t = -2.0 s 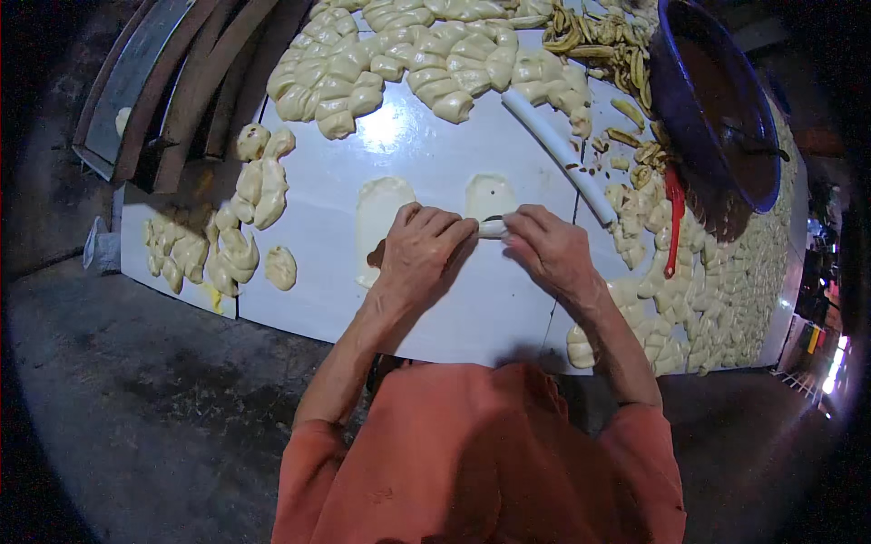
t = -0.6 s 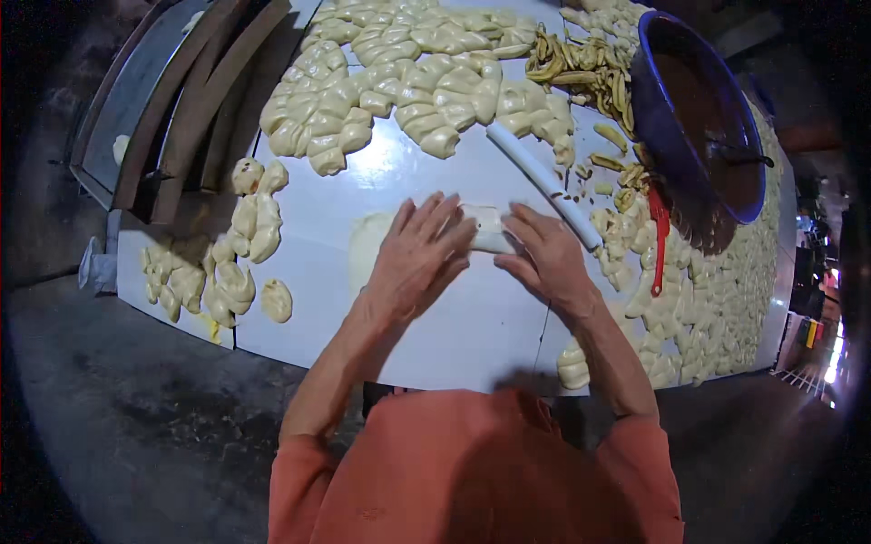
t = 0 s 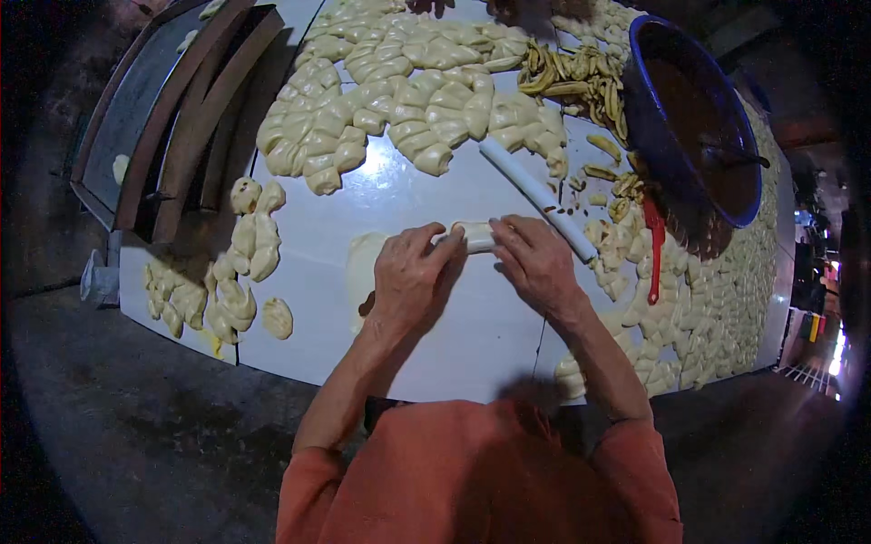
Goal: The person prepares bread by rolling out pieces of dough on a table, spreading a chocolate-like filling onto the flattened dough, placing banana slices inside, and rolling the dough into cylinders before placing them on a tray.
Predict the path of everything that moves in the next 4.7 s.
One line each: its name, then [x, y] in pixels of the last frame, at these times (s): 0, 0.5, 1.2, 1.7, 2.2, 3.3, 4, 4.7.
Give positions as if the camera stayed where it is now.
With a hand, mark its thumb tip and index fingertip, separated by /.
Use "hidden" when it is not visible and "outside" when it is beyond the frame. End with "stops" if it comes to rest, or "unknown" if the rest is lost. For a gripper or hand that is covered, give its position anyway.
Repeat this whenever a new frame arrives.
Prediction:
filled dough piece: [475, 237] [476, 228] [495, 277] stops
filled dough piece: [362, 272] [362, 272] [362, 272] [362, 272] [362, 272] [362, 272] [362, 272] [378, 285]
small banana slice: hidden hidden hidden hidden hidden [599, 140] [381, 303] [395, 306]
bunch of long banana slices: hidden hidden hidden [591, 76] [592, 145] [583, 145] stops
left hand: [459, 254]/[460, 236] [455, 236]/[457, 218] [464, 288]/[478, 263] [429, 301]/[425, 267] [394, 292]/[390, 268] [362, 308]/[356, 287] [363, 332]/[357, 308] [368, 341]/[365, 323]
right hand: [497, 254]/[493, 226] [495, 241]/[489, 214] [507, 292]/[504, 269] [576, 103]/[577, 87] [600, 172]/[601, 156] [598, 139]/[595, 142] [397, 316]/[394, 305] [415, 339]/[414, 319]

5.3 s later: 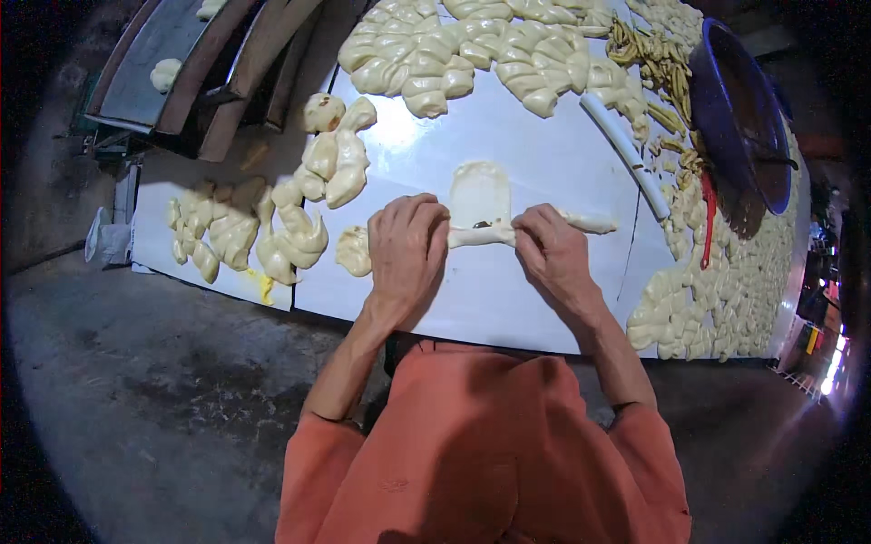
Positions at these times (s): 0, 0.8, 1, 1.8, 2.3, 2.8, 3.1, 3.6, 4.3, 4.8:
filled dough piece: [480, 211] [479, 203] [480, 203] [479, 194] [485, 189] [483, 177] [479, 171] [477, 167] [591, 200] [587, 208]
left hand: [440, 228]/[440, 219] [458, 220]/[454, 209] [458, 238]/[456, 221] [463, 224]/[466, 197] [465, 226]/[469, 184] [461, 195]/[465, 176] [458, 184]/[464, 165] [460, 179]/[459, 156] [571, 208]/[568, 197] [557, 221]/[568, 188]
right hand: [520, 233]/[520, 222] [508, 213]/[517, 215] [509, 222]/[512, 209] [505, 224]/[500, 196] [505, 221]/[501, 189] [509, 198]/[506, 175] [504, 189]/[501, 159] [504, 181]/[498, 152] [606, 209]/[603, 195] [595, 237]/[603, 200]

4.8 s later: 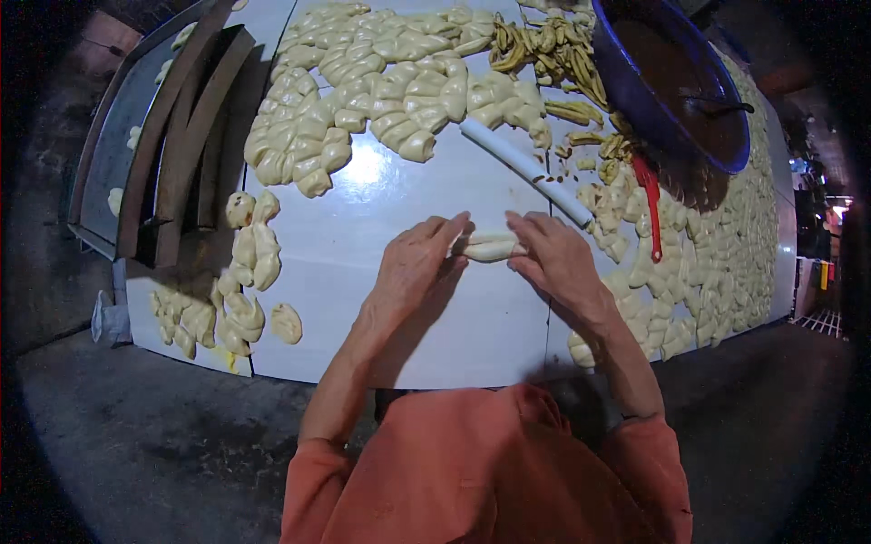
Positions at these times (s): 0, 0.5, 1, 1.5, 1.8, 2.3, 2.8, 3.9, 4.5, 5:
filled dough piece: [490, 253] [494, 257] [469, 264] [147, 224] [85, 210] [102, 207] [99, 206] [98, 197] [86, 201] [86, 201]
filled dough piece: [490, 239] [491, 245] [470, 248] [172, 196] [92, 193] [107, 194] [102, 193] [99, 190] [89, 194] [89, 194]
left hand: [463, 259]/[466, 224] [465, 257]/[461, 239] [433, 281]/[434, 246] [156, 241]/[148, 219] [84, 216]/[83, 202] [101, 205]/[106, 187] [96, 196]/[98, 184] [106, 199]/[108, 178] [91, 207]/[90, 180] [144, 321]/[134, 305]
right hand: [512, 264]/[513, 224] [520, 257]/[520, 241] [499, 259]/[488, 242] [220, 187]/[208, 163] [102, 184]/[106, 169] [112, 197]/[117, 187] [106, 195]/[111, 186] [103, 195]/[103, 187] [186, 207]/[192, 186] [310, 335]/[304, 294]

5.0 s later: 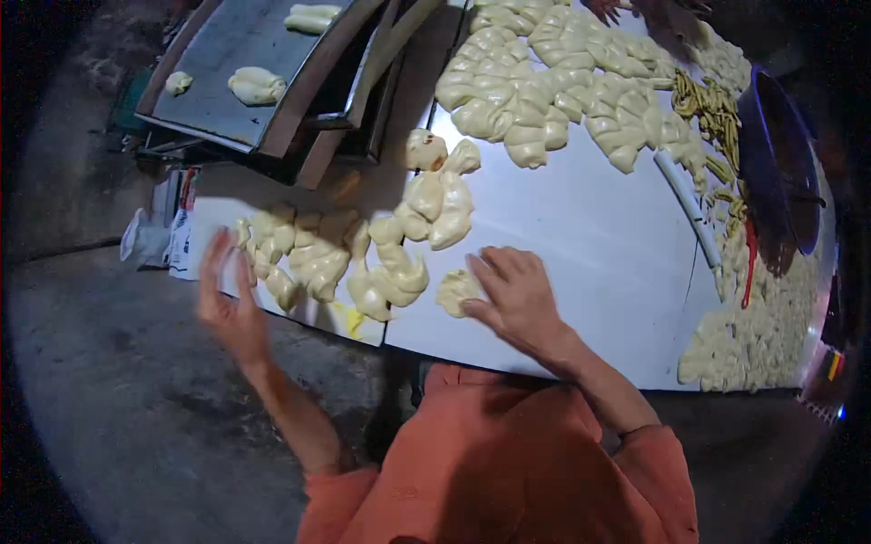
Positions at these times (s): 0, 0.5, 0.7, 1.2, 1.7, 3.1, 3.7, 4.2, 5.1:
plain dough piece: [463, 156] [463, 156] [463, 156] [479, 176] [519, 189] [472, 313] [564, 287] [554, 284] [563, 278]
left hand: [240, 254]/[230, 230] [439, 263]/[427, 239] [439, 199]/[422, 171] [452, 203]/[442, 154] [456, 199]/[459, 184] [462, 318]/[422, 255] [543, 291]/[532, 239] [537, 334]/[545, 285] [553, 311]/[535, 251]
right hand: [466, 310]/[470, 265] [471, 203]/[482, 178] [440, 173]/[461, 151] [469, 184]/[468, 169] [503, 212]/[502, 205] [591, 299]/[622, 268] [561, 283]/[577, 255] [538, 339]/[561, 277] [671, 233]/[690, 207]

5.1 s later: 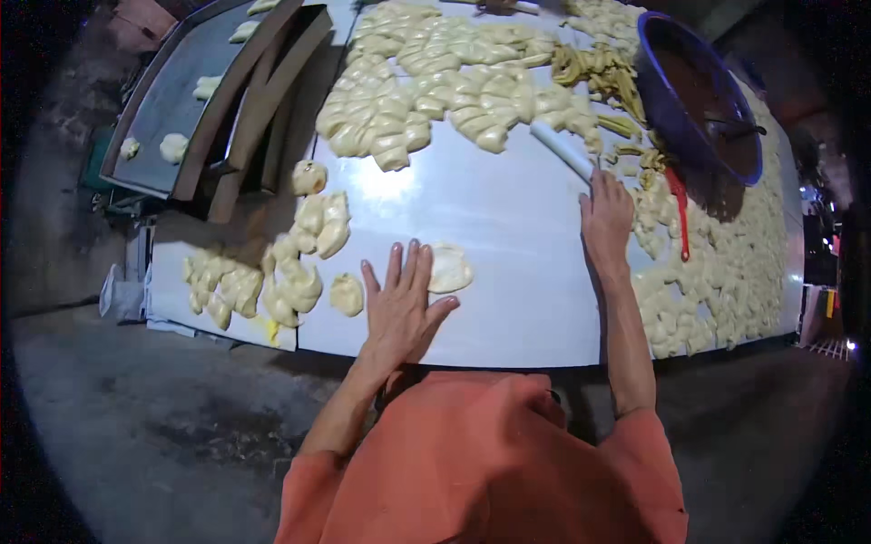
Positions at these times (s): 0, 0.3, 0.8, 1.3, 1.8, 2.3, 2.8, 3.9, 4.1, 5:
white rolling pin: [582, 165] [578, 167] [547, 241] [506, 233] [457, 281] [427, 250] [418, 216] [423, 234] [403, 208] [486, 181]
left hand: [452, 302]/[421, 248] [456, 282]/[429, 230] [511, 241]/[506, 236] [470, 271]/[444, 244] [438, 309]/[432, 283] [427, 255]/[401, 218] [416, 198]/[390, 156] [405, 218]/[380, 185] [392, 170]/[367, 137] [472, 171]/[474, 137]
right hand: [572, 201]/[586, 169] [578, 184]/[588, 163] [547, 260]/[549, 248] [682, 168]/[708, 151] [494, 292]/[474, 257] [456, 239]/[462, 197] [455, 243]/[453, 210] [448, 210]/[453, 170] [447, 220]/[431, 187] [499, 150]/[508, 144]

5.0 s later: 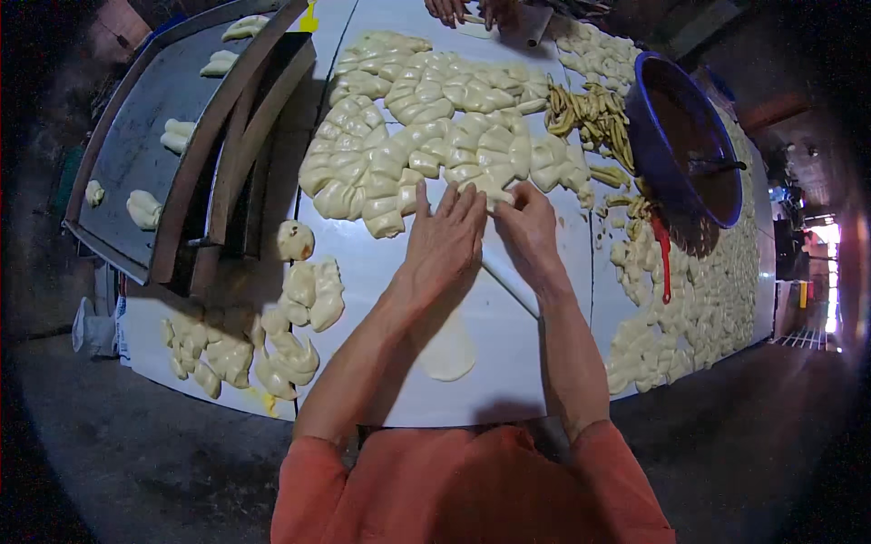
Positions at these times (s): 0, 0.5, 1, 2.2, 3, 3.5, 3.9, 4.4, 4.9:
white rolling pin: [490, 267] [490, 267] [490, 267] [536, 312] [533, 284] [542, 346] [529, 307] [521, 257] [571, 228]
plain dough piece: [490, 192] [567, 317] [529, 313] stops
left hand: [475, 231]/[478, 194] [477, 220]/[480, 183] [515, 343]/[512, 307] [519, 335]/[493, 298] [503, 260]/[489, 214] [525, 357]/[506, 325] [516, 306]/[486, 274] [485, 210]/[460, 174] [521, 303]/[496, 261]
right hand: [502, 207]/[509, 199] [571, 312]/[579, 296] [528, 320]/[523, 286] [554, 307]/[545, 280] [549, 293]/[543, 263] [553, 353]/[548, 323] [542, 292]/[538, 259] [541, 270]/[530, 242] [517, 309]/[518, 251]

